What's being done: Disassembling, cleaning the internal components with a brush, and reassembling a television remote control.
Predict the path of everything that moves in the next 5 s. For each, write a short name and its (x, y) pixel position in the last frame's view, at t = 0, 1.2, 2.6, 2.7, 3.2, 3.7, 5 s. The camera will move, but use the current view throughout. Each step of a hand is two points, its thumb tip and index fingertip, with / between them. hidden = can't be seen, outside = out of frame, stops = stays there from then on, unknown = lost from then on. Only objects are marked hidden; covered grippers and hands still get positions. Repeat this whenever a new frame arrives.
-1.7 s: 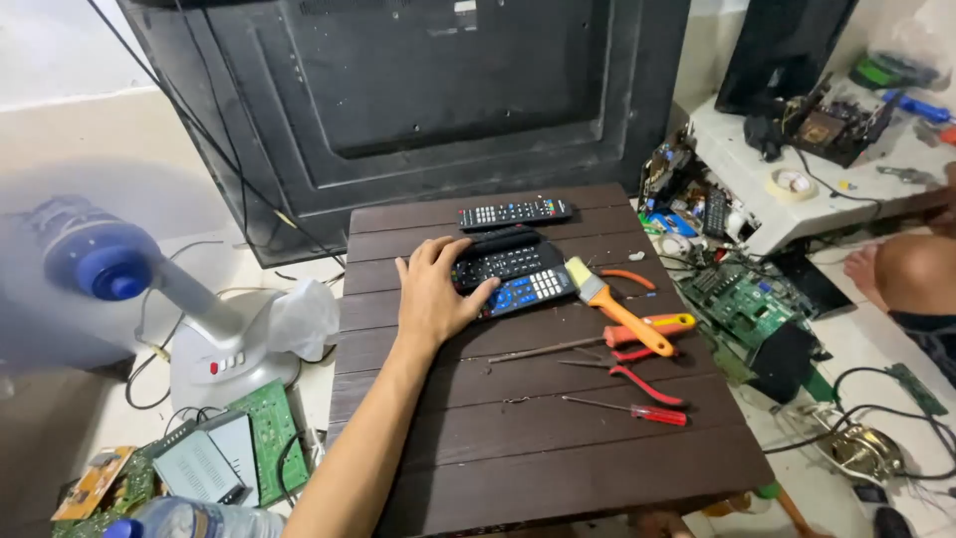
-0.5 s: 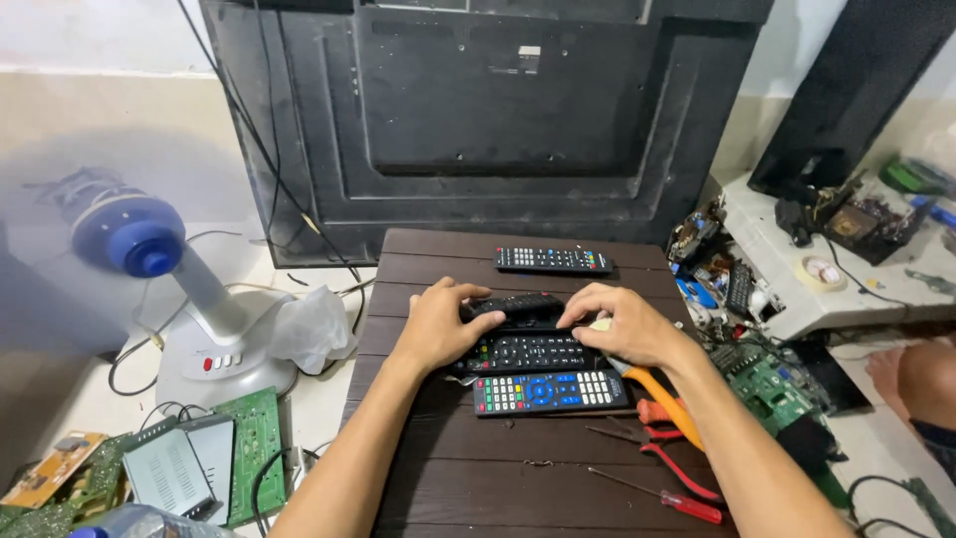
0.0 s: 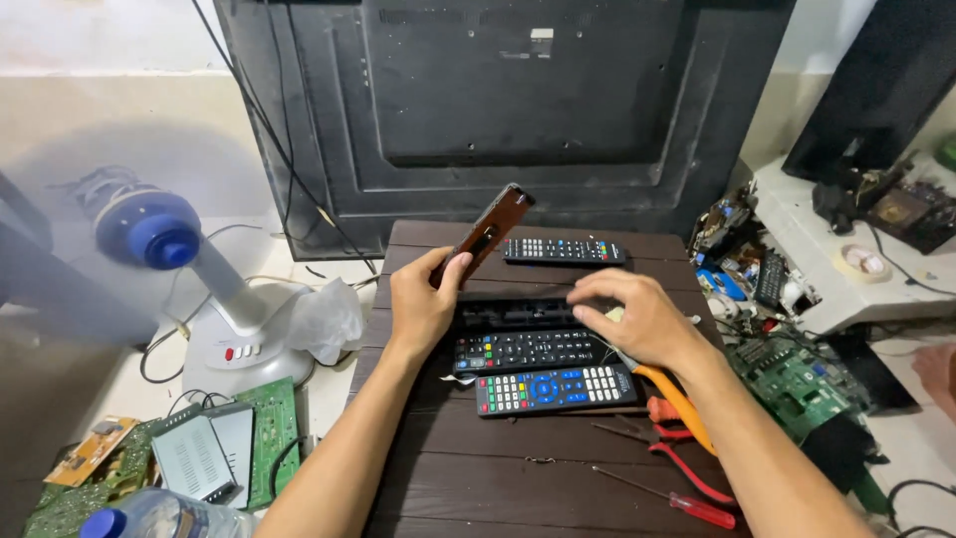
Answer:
brown and green remote circuit board: (481, 239) (559, 275) (550, 290) (551, 292) (554, 294) (554, 289) (509, 341)
thin red-handled screwdriver: (669, 499) (669, 499) (669, 499) (669, 499) (669, 499) (669, 499) (563, 297)
left hand: (467, 257)/(470, 257) (516, 310)/(519, 263) (497, 268)/(510, 264) (494, 267)/(510, 264) (492, 269)/(512, 271) (493, 266)/(507, 259) (512, 277)/(535, 282)
right hand: (582, 310)/(572, 297) (640, 251)/(628, 243) (572, 304)/(561, 276) (570, 304)/(559, 275) (563, 312)/(562, 276) (568, 303)/(562, 272) (574, 306)/(562, 296)

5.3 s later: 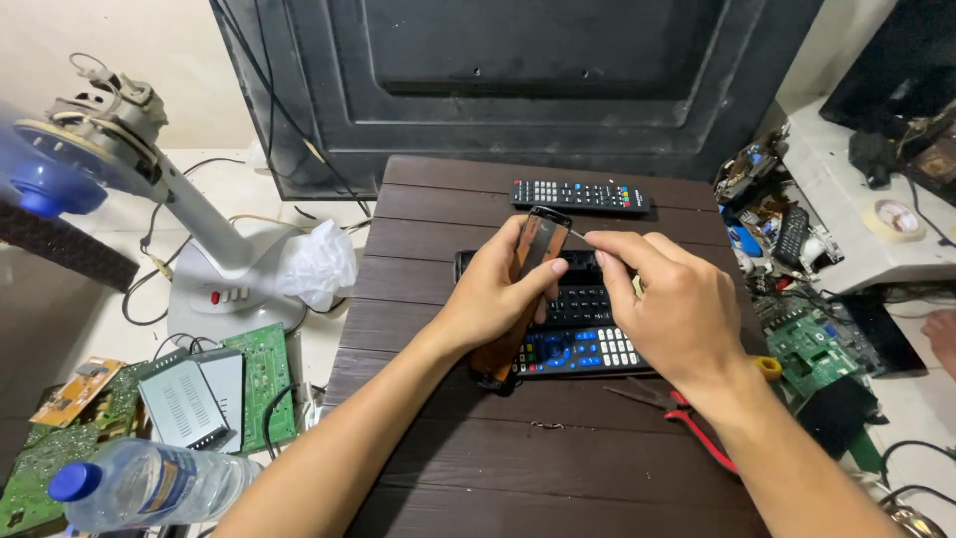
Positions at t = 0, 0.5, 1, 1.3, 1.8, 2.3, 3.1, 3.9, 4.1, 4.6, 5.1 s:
brown and green remote circuit board: (518, 299) (526, 302) (526, 306) (527, 310) (524, 307) (528, 311) (532, 311) (531, 308) (522, 307) (499, 289) (480, 269)
black rubber keypad: hidden hidden hidden hidden hidden hidden hidden hidden (547, 275) (564, 277) (585, 264)
left hand: (556, 261)/(558, 235) (568, 279)/(568, 243) (564, 280)/(563, 247) (563, 280)/(566, 244) (558, 278)/(559, 244) (564, 292)/(564, 257) (566, 295)/(563, 276) (570, 304)/(564, 236) (554, 287)/(550, 209) (524, 257)/(521, 181) (431, 209)/(496, 179)
right hand: (602, 252)/(594, 244) (605, 249)/(605, 252) (614, 234)/(628, 232) (609, 231)/(604, 225) (597, 228)/(611, 235) (608, 239)/(605, 233) (610, 247)/(614, 240) (605, 243)/(598, 247) (592, 241)/(583, 240) (570, 244)/(569, 264) (565, 281)/(556, 268)

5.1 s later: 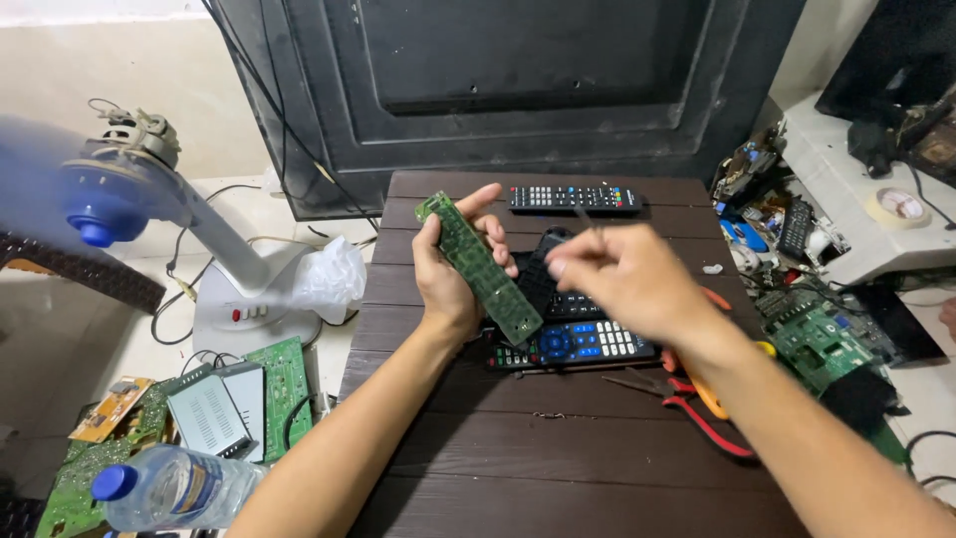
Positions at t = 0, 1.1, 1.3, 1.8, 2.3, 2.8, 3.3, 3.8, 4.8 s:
brown and green remote circuit board: (480, 267) (529, 338) (538, 327) (541, 344) (541, 347) (544, 349) (545, 350) stops
thin red-handled screwdriver: (590, 227) hidden hidden (631, 282) (636, 266) stops
left hand: (430, 214)/(491, 183) (555, 274)/(573, 252) (558, 274)/(559, 245) (570, 301)/(569, 276) (569, 301)/(570, 287) (566, 298)/(569, 285) (568, 300)/(573, 270) (558, 285)/(571, 270) (558, 280)/(567, 271)
right hand: (558, 274)/(551, 263) (580, 278)/(565, 274) (597, 274)/(590, 248) (585, 274)/(580, 267) (588, 268)/(583, 269) (591, 268)/(582, 264) (584, 272)/(578, 267) stops

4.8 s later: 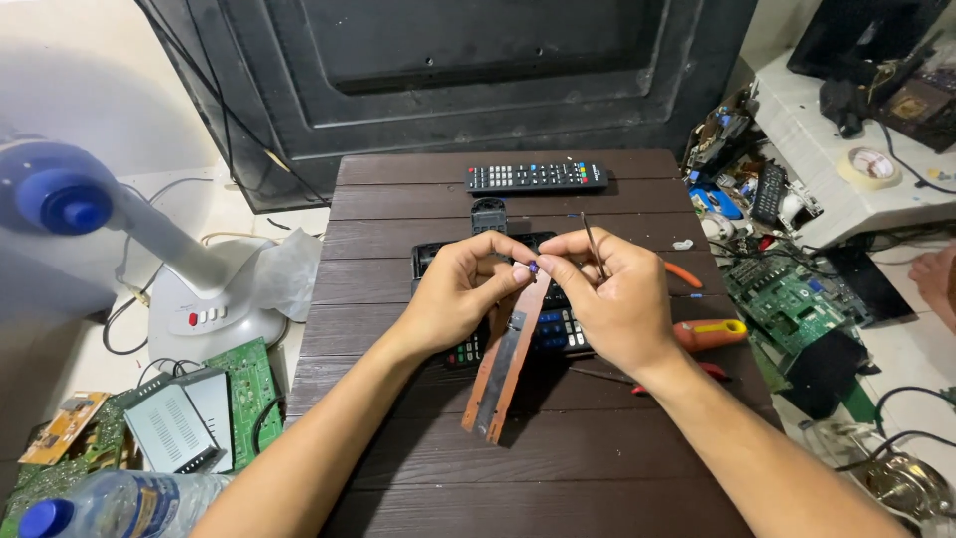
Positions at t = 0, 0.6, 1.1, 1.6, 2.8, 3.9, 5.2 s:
brown and green remote circuit board: (508, 353) (507, 356) (511, 356) (512, 295) (503, 292) stops
thin red-handled screwdriver: (596, 257) (593, 259) (585, 267) (558, 280) (539, 451) stops
left hand: (521, 269)/(531, 258) (521, 267)/(528, 267) (515, 257)/(518, 259) (469, 212)/(475, 206) (487, 226)/(511, 234) (507, 238)/(521, 279) (502, 234)/(526, 238)
right hand: (546, 260)/(545, 252) (543, 264)/(541, 256) (536, 263)/(531, 250) (523, 295)/(519, 286) (518, 293)/(510, 280) (511, 271)/(506, 270) (569, 252)/(568, 241)

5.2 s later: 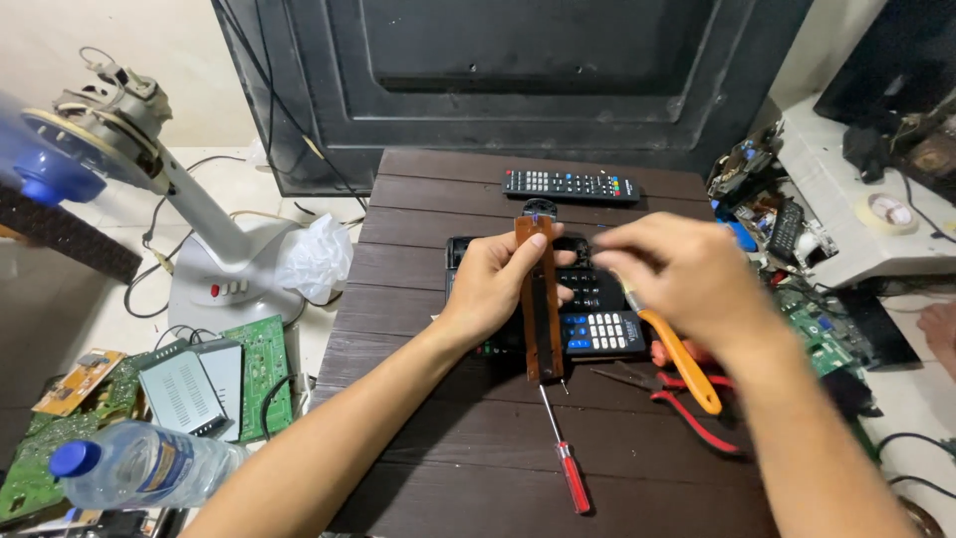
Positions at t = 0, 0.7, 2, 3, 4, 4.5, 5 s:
brown and green remote circuit board: (539, 299) (539, 297) (534, 278) (509, 293) (508, 294) (533, 284) (528, 273)
orange-handled paintbrush: (668, 338) (593, 316) (610, 217) (577, 304) (573, 221) (603, 271) (628, 267)
left hand: (545, 238)/(566, 244) (531, 233)/(560, 231) (506, 214)/(527, 194) (478, 205)/(523, 198) (446, 209)/(530, 199) (498, 194)/(552, 188) (498, 172)/(566, 174)
right hand: (608, 260)/(607, 251) (622, 323)/(605, 297) (641, 325)/(601, 191) (546, 307)/(547, 305) (555, 219)/(543, 205) (553, 260)/(547, 236) (584, 246)/(573, 217)

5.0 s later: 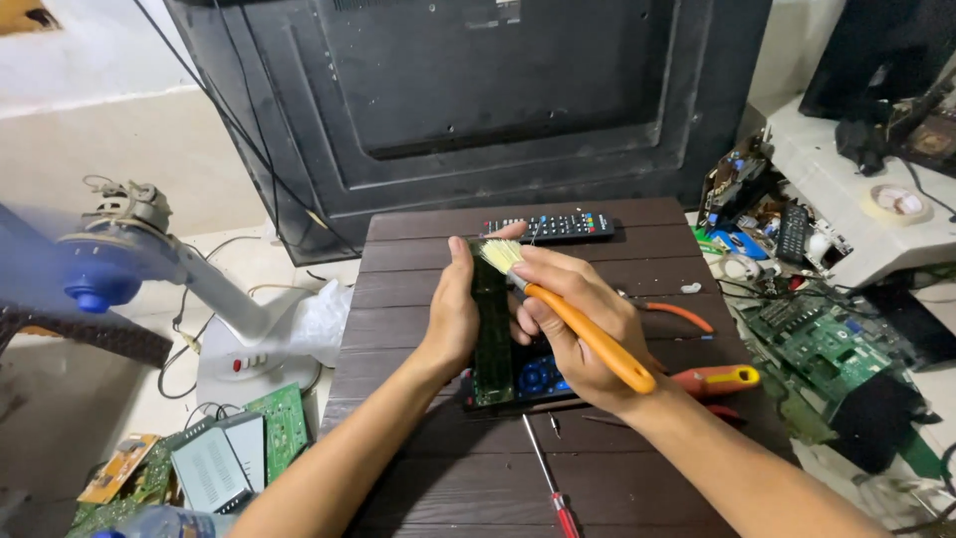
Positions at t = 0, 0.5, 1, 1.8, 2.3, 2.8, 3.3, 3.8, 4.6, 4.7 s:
brown and green remote circuit board: (491, 323) (491, 332) (493, 337) (494, 343) (488, 336) (491, 334) (491, 334) (490, 334) (498, 344) (500, 342)
orange-handled paintbrush: (565, 312) (539, 316) (535, 331) (548, 335) (536, 351) (536, 353) (533, 347) (518, 371) (557, 322) (560, 334)
left hand: (446, 234)/(518, 224) (440, 248)/(527, 240) (442, 252)/(522, 243) (440, 252)/(529, 248) (436, 251)/(513, 242) (442, 247)/(520, 245) (437, 245)/(521, 244) (446, 247)/(525, 251) (465, 250)/(539, 261) (463, 258)/(538, 253)
right hand: (524, 296)/(511, 270) (511, 319)/(494, 300) (498, 318)/(477, 299) (507, 332)/(484, 324) (509, 380)/(484, 365) (497, 365)/(470, 355) (487, 373)/(467, 365) (491, 385)/(466, 380) (507, 313)/(489, 296) (501, 322)/(483, 307)

